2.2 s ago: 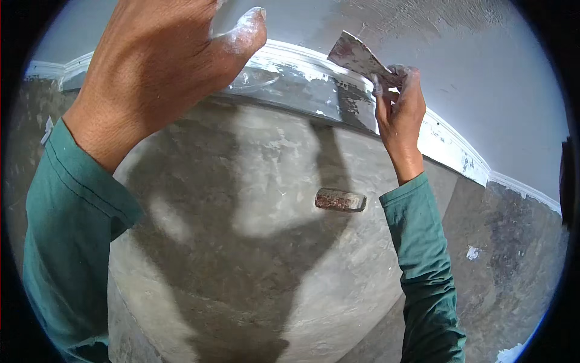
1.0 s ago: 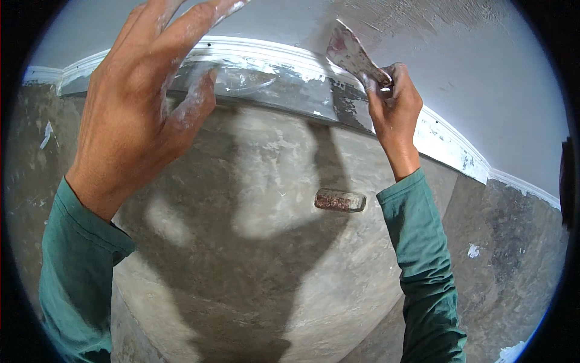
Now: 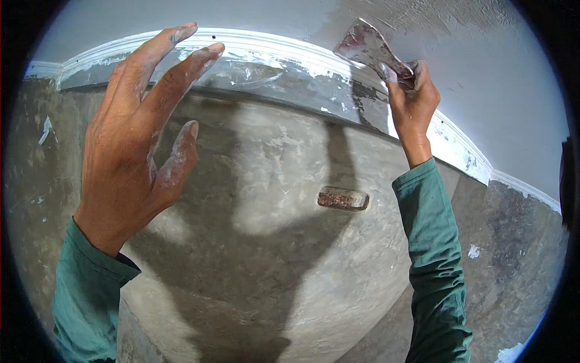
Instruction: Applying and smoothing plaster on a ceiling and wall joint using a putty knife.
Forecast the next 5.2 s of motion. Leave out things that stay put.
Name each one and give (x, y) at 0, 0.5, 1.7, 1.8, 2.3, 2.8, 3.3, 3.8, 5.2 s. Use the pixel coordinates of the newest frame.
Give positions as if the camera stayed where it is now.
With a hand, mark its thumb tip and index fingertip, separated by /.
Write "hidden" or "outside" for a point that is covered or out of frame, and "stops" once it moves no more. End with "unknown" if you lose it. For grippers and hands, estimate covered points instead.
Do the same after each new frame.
plaster-stained red putty knife: (373, 53) (364, 57) (429, 57) (441, 71) (423, 50) (414, 44) (401, 48) (400, 70) (435, 38)
left hand: (160, 119)/(210, 61) (138, 141)/(172, 86) (198, 67)/outside (184, 83)/(286, 10) (143, 217)/(146, 156) (153, 305)/(138, 267) (188, 48)/outside (222, 13)/outside unknown
right hand: (386, 72)/(403, 76) (381, 80)/(393, 82) (442, 79)/(454, 87) (453, 93)/(464, 102) (437, 72)/(453, 78) (429, 76)/(444, 79) (419, 72)/(439, 80) (414, 92)/(430, 95) (449, 65)/(469, 66)

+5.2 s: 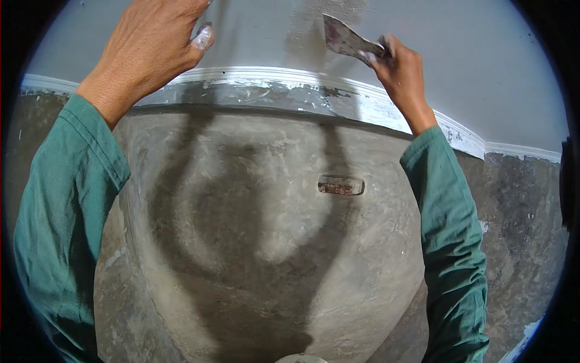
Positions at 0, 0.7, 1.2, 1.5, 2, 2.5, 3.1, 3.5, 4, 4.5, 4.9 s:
plaster-stained red putty knife: (351, 41) (368, 34) (309, 129) (291, 120) (291, 96) (315, 76) (285, 39) (281, 51) (264, 52) (324, 64) (321, 42)
left hand: (191, 31)/outside (198, 25)/outside (294, 157)/(285, 154) (279, 135)/(272, 143) (278, 109)/(266, 107) (260, 43)/(261, 8) unknown
right hand: (366, 54)/(382, 49) (384, 44)/(403, 46) (319, 151)/(322, 142) (303, 146)/(298, 134) (269, 135)/(290, 115) (295, 79)/(313, 78) (264, 32)/(298, 44) (253, 45)/(281, 55) (241, 51)/(271, 54) (312, 59)/(329, 67) (297, 36)/(331, 56)

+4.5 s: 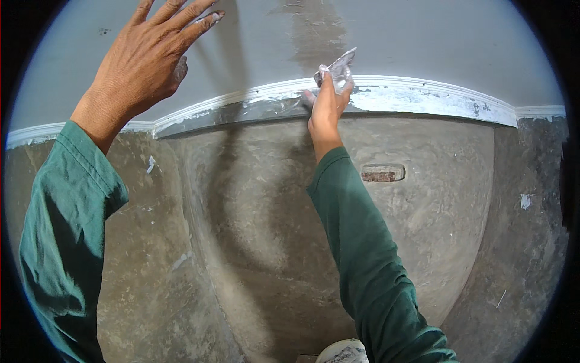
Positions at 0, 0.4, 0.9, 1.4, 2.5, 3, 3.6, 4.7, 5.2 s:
plaster-stained red putty knife: (336, 70) (328, 52) (339, 63) (339, 59) (336, 50) (311, 65) (311, 71) (312, 68) (335, 70)
left hand: (182, 48)/(219, 11) (178, 52)/(212, 15) (183, 57)/(212, 16) (182, 62)/(210, 16) (180, 61)/(210, 14) (178, 62)/(210, 12) (151, 68)/(176, 22) unknown
right hand: (324, 69)/(343, 70) (305, 54)/(342, 61) (320, 66)/(351, 64) (318, 62)/(348, 64) (315, 57)/(352, 55) (288, 72)/(327, 66) (291, 75)/(322, 75) (296, 72)/(324, 70) (316, 70)/(338, 72)

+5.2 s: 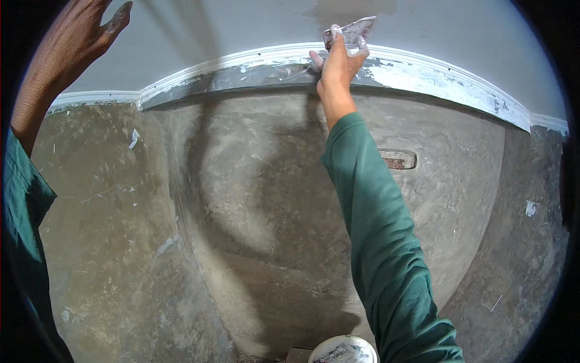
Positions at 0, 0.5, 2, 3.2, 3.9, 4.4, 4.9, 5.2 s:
plaster-stained red putty knife: (351, 34) (320, 21) outside outside (343, 7) outside (306, 2) outside
right hand: (329, 30)/(352, 37) (297, 21)/(326, 26) outside/(322, 3) outside/(374, 15) (321, 16)/(367, 17) outside/(340, 8) (271, 3)/(320, 9) outside

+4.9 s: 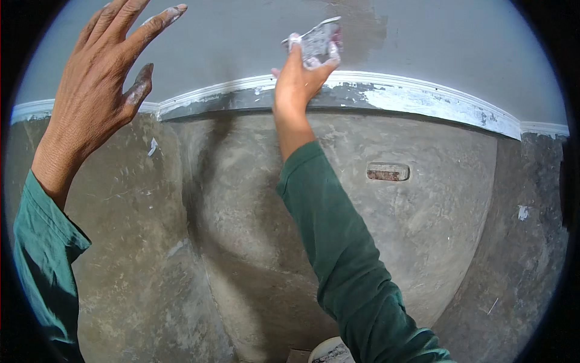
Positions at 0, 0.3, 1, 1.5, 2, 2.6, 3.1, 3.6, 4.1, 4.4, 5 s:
plaster-stained red putty knife: (316, 42) (284, 23) (293, 31) (290, 39) (332, 11) (357, 29) (331, 34) (277, 17) (329, 14) (280, 24) (283, 34)
left hand: (137, 73)/(165, 13) (145, 42)/outside (100, 41)/outside (93, 43)/outside (94, 41)/outside (86, 48)/outside (106, 27)/outside unknown
right hand: (289, 43)/(327, 47) (266, 29)/(316, 36) (269, 27)/(310, 36) (276, 35)/(314, 37) (326, 7)/(334, 24) (341, 24)/(357, 39) (298, 34)/(336, 41) (252, 22)/(300, 30) (300, 10)/(337, 24) (261, 28)/(308, 32) (271, 35)/(295, 42)

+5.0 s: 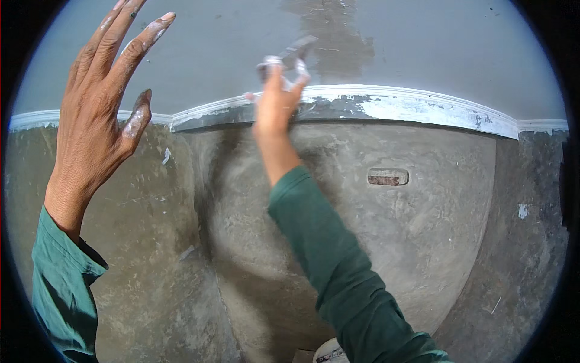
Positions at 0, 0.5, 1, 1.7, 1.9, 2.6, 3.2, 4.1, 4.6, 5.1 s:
plaster-stained red putty knife: (289, 58) (319, 57) (238, 37) (243, 134) (308, 257) (336, 314) (337, 301) (371, 70) (375, 54) (370, 24)
left hand: (113, 88)/(161, 36) (115, 106)/(160, 53) (100, 116)/(142, 57) (109, 166)/(106, 110) (151, 297)/(116, 269) (328, 330)/(329, 325) (327, 317)/(328, 310) (273, 153)/(248, 124) (256, 197)/(235, 168) (256, 91)/(241, 38)
right hand: (279, 61)/(300, 64) (329, 52)/(322, 58) (237, 47)/(272, 38) (232, 150)/(248, 133) (311, 265)/(307, 256) (330, 329)/(343, 310) (344, 313)/(347, 306) (388, 74)/(387, 68) (392, 58)/(395, 54) (395, 28)/(395, 20)

